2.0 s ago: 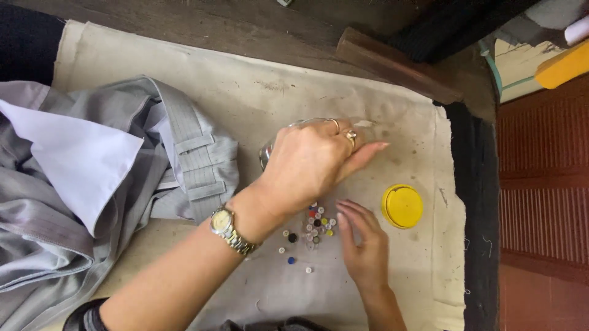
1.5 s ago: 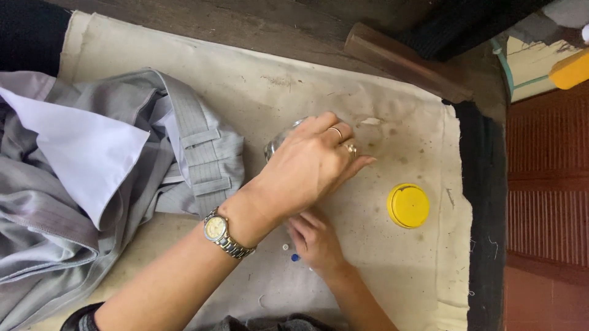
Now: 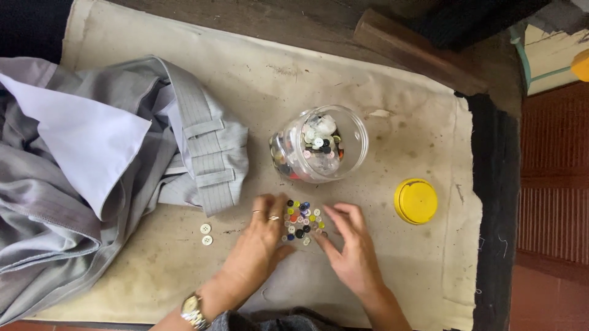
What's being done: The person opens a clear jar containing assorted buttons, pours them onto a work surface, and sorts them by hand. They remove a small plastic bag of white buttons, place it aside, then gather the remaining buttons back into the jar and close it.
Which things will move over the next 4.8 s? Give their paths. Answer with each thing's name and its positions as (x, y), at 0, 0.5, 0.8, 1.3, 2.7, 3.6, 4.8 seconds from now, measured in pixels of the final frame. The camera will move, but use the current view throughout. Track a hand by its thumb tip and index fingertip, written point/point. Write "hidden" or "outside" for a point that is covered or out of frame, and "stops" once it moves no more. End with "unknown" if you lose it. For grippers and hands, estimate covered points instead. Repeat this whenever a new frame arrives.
bunch of assorted colored buttons: (303, 222) (305, 210) (305, 206) (293, 203) (307, 223) (307, 223) (295, 222)
left hand: (291, 248)/(283, 195) (284, 224)/(298, 203) (295, 219)/(303, 204) (291, 184)/(304, 201) (269, 222)/(277, 199) (297, 255)/(295, 222) (270, 227)/(291, 199)
right hand: (314, 236)/(323, 205) (302, 228)/(307, 197) (304, 220)/(304, 195) (292, 225)/(283, 212) (331, 215)/(327, 196) (322, 224)/(313, 212) (301, 237)/(305, 210)

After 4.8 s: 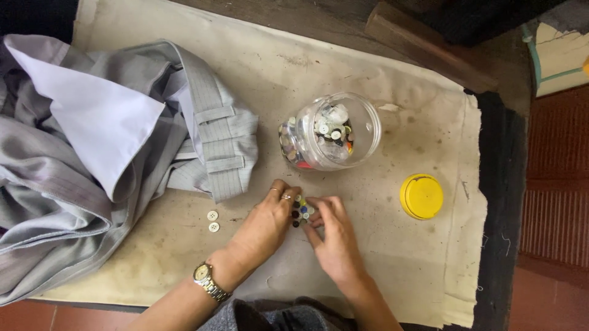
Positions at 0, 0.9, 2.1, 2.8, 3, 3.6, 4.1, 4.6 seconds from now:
bunch of assorted colored buttons: (301, 211) (292, 198) hidden hidden hidden hidden hidden hidden
left hand: (275, 216)/(297, 188) (287, 202)/(297, 192) (264, 215)/(271, 205) (265, 234)/(273, 231) (266, 248)/(263, 239) (291, 217)/(298, 210) (301, 198)/(299, 195) (297, 211)/(300, 212)
right hand: (306, 227)/(310, 200) (293, 208)/(297, 194) (316, 183)/(320, 179) (321, 189)/(322, 185) (326, 199)/(326, 194) (318, 211)/(318, 206) (324, 213)/(321, 207) (311, 204)/(316, 203)

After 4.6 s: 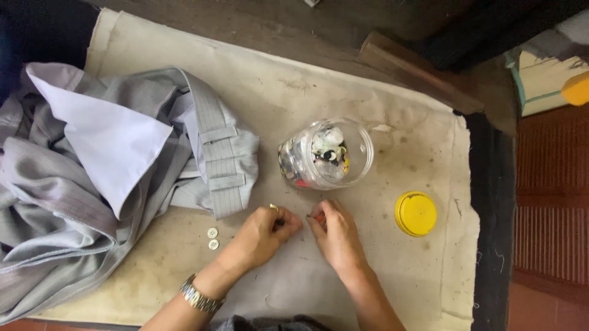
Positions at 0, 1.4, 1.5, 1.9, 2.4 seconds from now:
clear plastic button jar: (326, 154) (326, 190) (326, 222) (322, 239) (233, 312)
yellow jar lid: (416, 213) (359, 167) (353, 207) (344, 224) (240, 325)
left hand: (296, 227)/(300, 228) (321, 238)/(312, 166) (307, 276)/(310, 211) (308, 295)/(300, 209) outside/(174, 298)
right hand: (310, 220)/(315, 219) (366, 194)/(348, 137) (365, 249)/(328, 176) (336, 224)/(315, 189) (256, 306)/(213, 231)

